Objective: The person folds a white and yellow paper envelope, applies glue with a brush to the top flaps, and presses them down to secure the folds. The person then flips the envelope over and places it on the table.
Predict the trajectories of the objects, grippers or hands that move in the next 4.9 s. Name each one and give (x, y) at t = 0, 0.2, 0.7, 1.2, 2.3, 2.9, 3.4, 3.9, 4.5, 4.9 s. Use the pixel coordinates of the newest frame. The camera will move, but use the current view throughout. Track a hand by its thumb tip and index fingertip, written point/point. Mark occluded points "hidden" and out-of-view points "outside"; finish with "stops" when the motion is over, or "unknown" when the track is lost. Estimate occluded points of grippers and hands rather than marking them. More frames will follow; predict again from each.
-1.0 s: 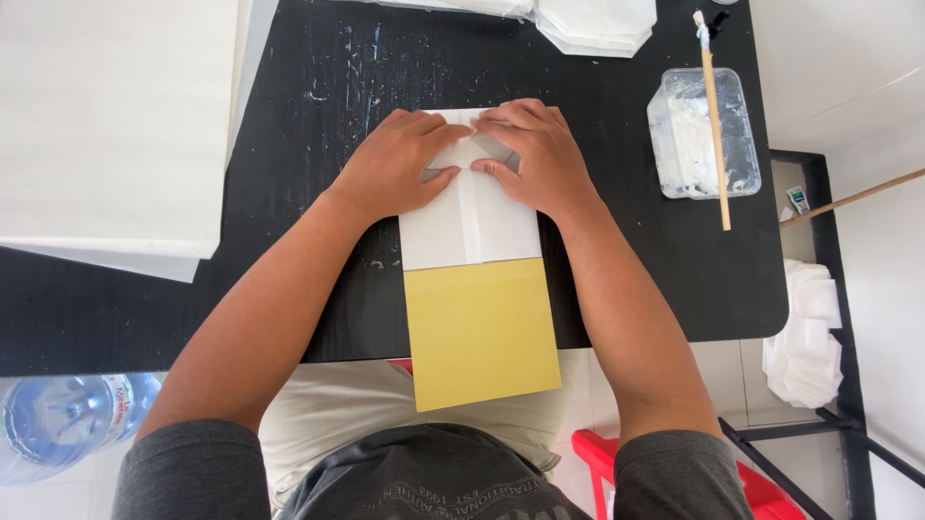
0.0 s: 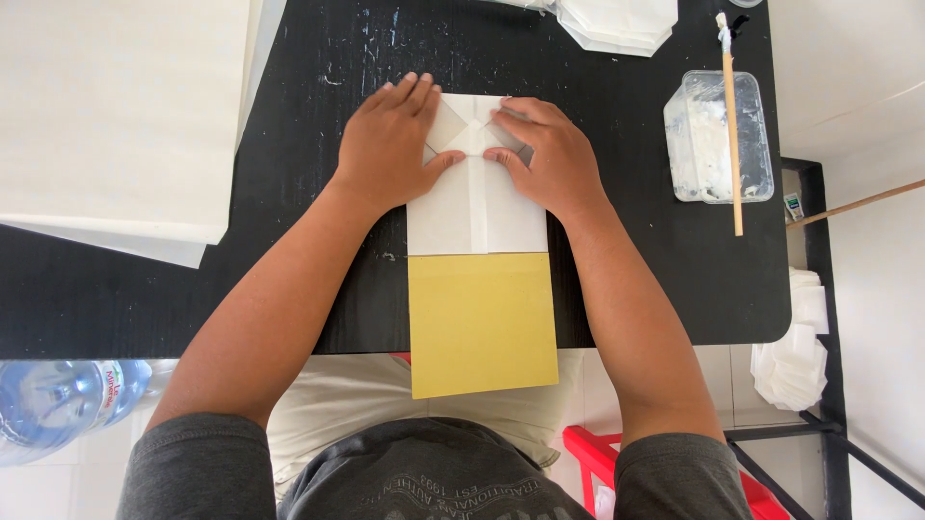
white folded paper bag: (477, 175) (476, 171) (474, 172) (476, 174) (477, 174) (476, 173) (477, 171) (472, 170) (474, 157) (476, 147)
yellow cardboard template: (480, 286) (480, 286) (480, 286) (480, 286) (480, 286) (480, 286) (480, 286) (480, 286) (480, 286) (480, 266)
left hand: (463, 153)/(436, 86) (473, 154)/(471, 106) (452, 150)/(442, 103) (455, 154)/(433, 99) (476, 173)/(474, 110) (456, 150)/(446, 110) (468, 163)/(470, 116) (460, 171)/(455, 113) (428, 148)/(423, 76) (434, 114)/(391, 18)
right hand: (488, 150)/(494, 114) (487, 143)/(489, 104) (484, 148)/(491, 118) (488, 152)/(489, 110) (490, 153)/(485, 104) (501, 147)/(504, 111) (486, 155)/(488, 108) (492, 145)/(512, 88) (502, 149)/(512, 90) (521, 120)/(542, 70)

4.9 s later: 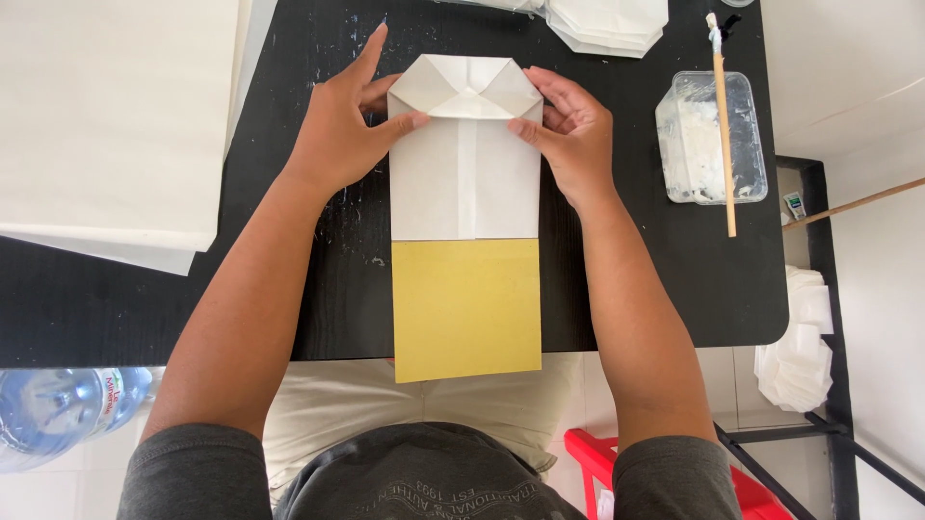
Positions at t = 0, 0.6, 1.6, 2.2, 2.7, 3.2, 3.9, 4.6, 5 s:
white folded paper bag: (465, 152) (469, 217) (575, 51) (543, 61) (687, 60) (770, 62) (619, 0) outside outside
yellow cardboard template: (467, 272) (456, 335) (417, 71) (385, 67) (393, 64) (328, 42) (350, 32) (337, 23) (343, 19)
left hand: (422, 119)/(377, 24) (462, 135)/(441, 73) (347, 46)/(350, 24) (304, 41)/(307, 19) (253, 17)/outside outside/(221, 1) (268, 20)/(274, 17) (268, 19)/(274, 8) (274, 19)/(280, 10)
right hand: (509, 123)/(531, 74) (478, 152)/(476, 134) (673, 72)/(679, 73) (641, 69)/(631, 89) (776, 74)/(771, 74) (808, 110)/(820, 87) (624, 38)/outside (595, 24)/outside (557, 39)/(576, 3)

